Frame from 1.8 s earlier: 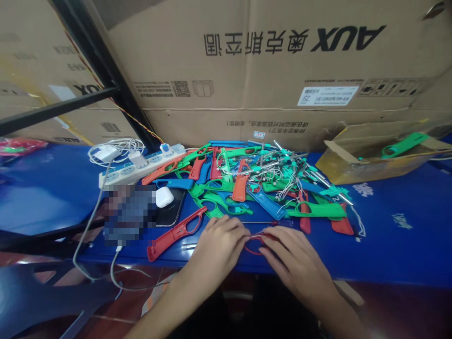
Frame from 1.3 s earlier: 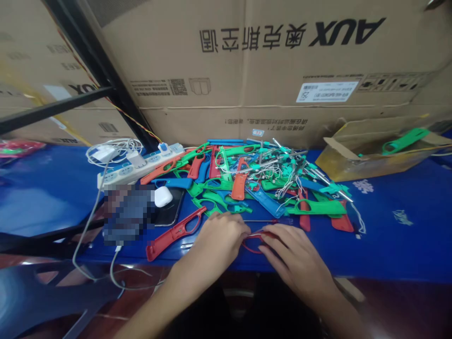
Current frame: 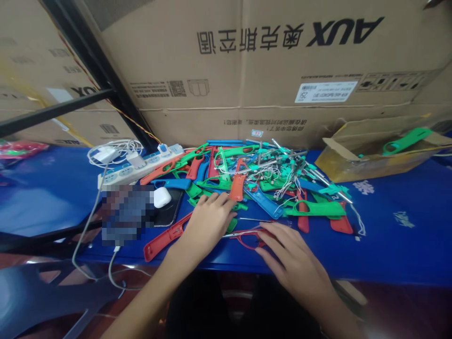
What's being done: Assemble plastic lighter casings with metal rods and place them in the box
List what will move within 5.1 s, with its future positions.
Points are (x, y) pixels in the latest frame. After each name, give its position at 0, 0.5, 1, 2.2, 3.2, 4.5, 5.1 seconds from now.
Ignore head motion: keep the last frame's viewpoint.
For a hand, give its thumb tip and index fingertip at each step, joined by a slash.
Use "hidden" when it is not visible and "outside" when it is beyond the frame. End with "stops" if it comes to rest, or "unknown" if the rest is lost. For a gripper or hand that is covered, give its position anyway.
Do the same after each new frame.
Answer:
red lighter casing base half: (258, 239) (261, 238) (260, 239) (259, 240) (260, 237) (265, 238) (268, 237)
metal rod with green collar: (230, 235) (230, 235) (230, 235) (180, 238) (186, 239) (196, 237) (195, 239)
teal lighter trigger: hidden hidden hidden (244, 234) (250, 239) stops
left hand: (233, 212)/(235, 208) (226, 203)/(225, 202) (227, 199)/(225, 199) (232, 231)/(235, 234) (244, 234)/(241, 237) (251, 254)/(254, 238) (247, 252)/(255, 242)
right hand: (261, 248)/(258, 235) (263, 248)/(261, 232) (262, 249)/(261, 233) (268, 249)/(257, 238) (269, 247)/(259, 243) (269, 246)/(260, 232) (269, 241)/(265, 225)

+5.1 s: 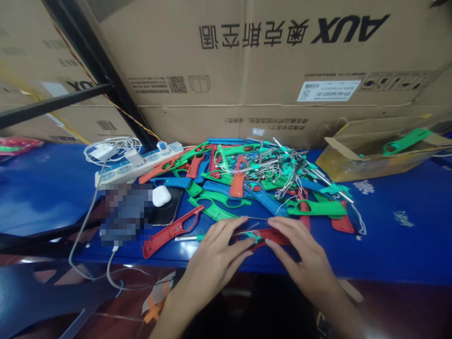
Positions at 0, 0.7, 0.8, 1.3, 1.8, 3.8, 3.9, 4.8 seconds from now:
red lighter casing base half: (270, 236) (264, 236) (264, 237) (256, 242) (252, 244) (267, 237) stops
clear lighter fuel tank: hidden hidden hidden hidden hidden (171, 243) (151, 264) (229, 228)
left hand: (249, 251)/(257, 241) (249, 248)/(256, 241) (249, 249)/(256, 240) (250, 248)/(256, 242) (240, 236)/(244, 229) (163, 245)/(170, 236) (143, 261)/(151, 254) (238, 235)/(241, 223)
right hand: (271, 240)/(267, 224) (254, 231)/(247, 232) (255, 230)/(248, 233) (250, 222)/(240, 224) (250, 230)/(242, 227) unknown

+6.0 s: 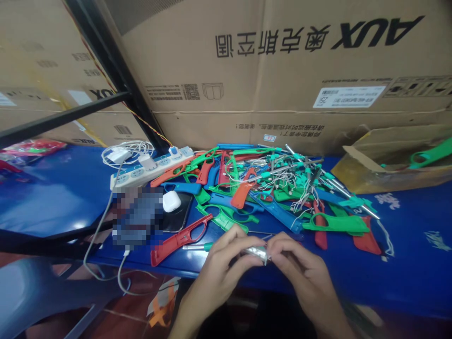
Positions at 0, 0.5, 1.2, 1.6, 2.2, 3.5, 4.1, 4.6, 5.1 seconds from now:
clear lighter fuel tank: (256, 252) (256, 253) (255, 251) (258, 254) (300, 248) (285, 256) stops
left hand: (259, 258)/(270, 244) (257, 257)/(267, 243) (258, 255)/(264, 244) (256, 262)/(266, 254) (271, 248)/(276, 222) (258, 250)/(267, 243) (257, 248)/(265, 250) stops
right hand: (271, 252)/(269, 261) (272, 252)/(268, 261) (271, 252)/(266, 257) (262, 265)/(255, 238) (299, 254)/(289, 246) (286, 262)/(281, 257) stops

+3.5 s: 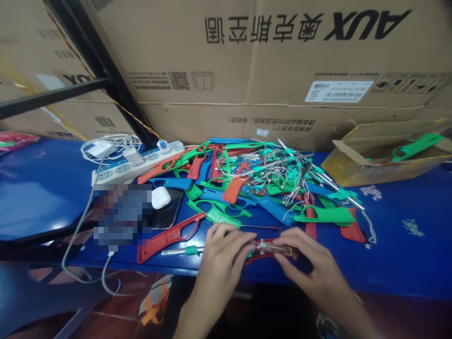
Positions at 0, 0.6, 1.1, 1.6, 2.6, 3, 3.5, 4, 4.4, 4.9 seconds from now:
left hand: (251, 244)/(259, 237) (250, 243)/(257, 243) (250, 243)/(258, 243) (251, 243)/(258, 245) (250, 244)/(257, 248) (250, 243)/(258, 247) (250, 245)/(258, 249) (250, 245)/(257, 250) (249, 245)/(258, 250) (251, 242)/(258, 245)

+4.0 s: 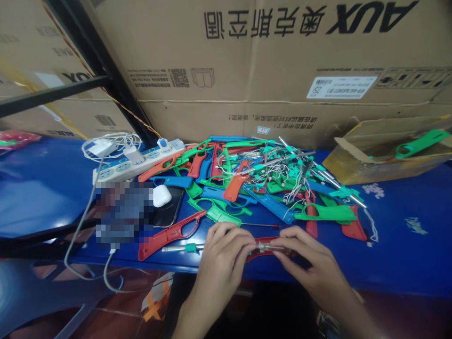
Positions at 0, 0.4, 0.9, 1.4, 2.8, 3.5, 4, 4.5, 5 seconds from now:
red lighter casing base half: (267, 250) (266, 251) (265, 251) (267, 247) (266, 246) (266, 246) (262, 246) stops
metal rod with green collar: (198, 247) (198, 247) (198, 248) (184, 247) stops
clear lighter fuel tank: (274, 248) (273, 247) (272, 244) (273, 240) (272, 240) (269, 239) stops
left hand: (250, 243)/(258, 248) (250, 243)/(258, 248) (251, 240)/(259, 243) (237, 248)/(241, 239) (249, 258)/(242, 244) (248, 255)/(241, 243) (248, 254)/(241, 243) stops
right hand: (277, 251)/(268, 248) (276, 252)/(268, 246) (275, 250)/(266, 244) (277, 243)/(268, 238) (279, 243)/(268, 237) (279, 240)/(267, 236) (270, 252)/(258, 241) (266, 250)/(253, 242) (254, 253)/(246, 242)

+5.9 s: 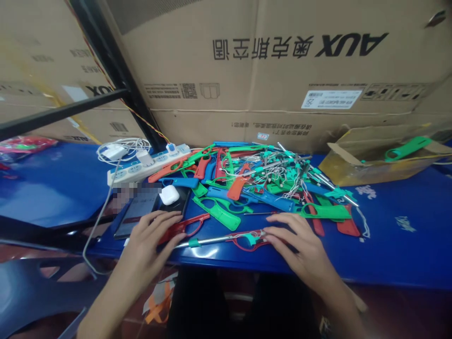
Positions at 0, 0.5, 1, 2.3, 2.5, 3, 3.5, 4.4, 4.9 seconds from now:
red lighter casing cover half: (178, 228) (177, 230) (176, 227) (262, 233) (262, 236) (261, 238) (262, 237) (272, 224) (268, 226)
metal rod with green collar: (212, 241) (212, 241) (212, 241) (216, 241) (220, 241) (221, 239) (220, 240) hidden hidden
left hand: (185, 235)/(185, 218) (177, 239)/(178, 223) (171, 240)/(172, 236) (224, 238)/(227, 228) (225, 242)/(231, 232) (226, 241)/(231, 234) (226, 241)/(232, 233) (239, 234)/(238, 235) (236, 233)/(235, 238)
right hand: (270, 237)/(264, 233) (270, 247)/(258, 236) (270, 251)/(263, 232) (269, 240)/(261, 227) (268, 243)/(260, 230) (266, 245)/(257, 231) (266, 245)/(256, 231) (280, 233)/(272, 221) (273, 233)/(265, 221)

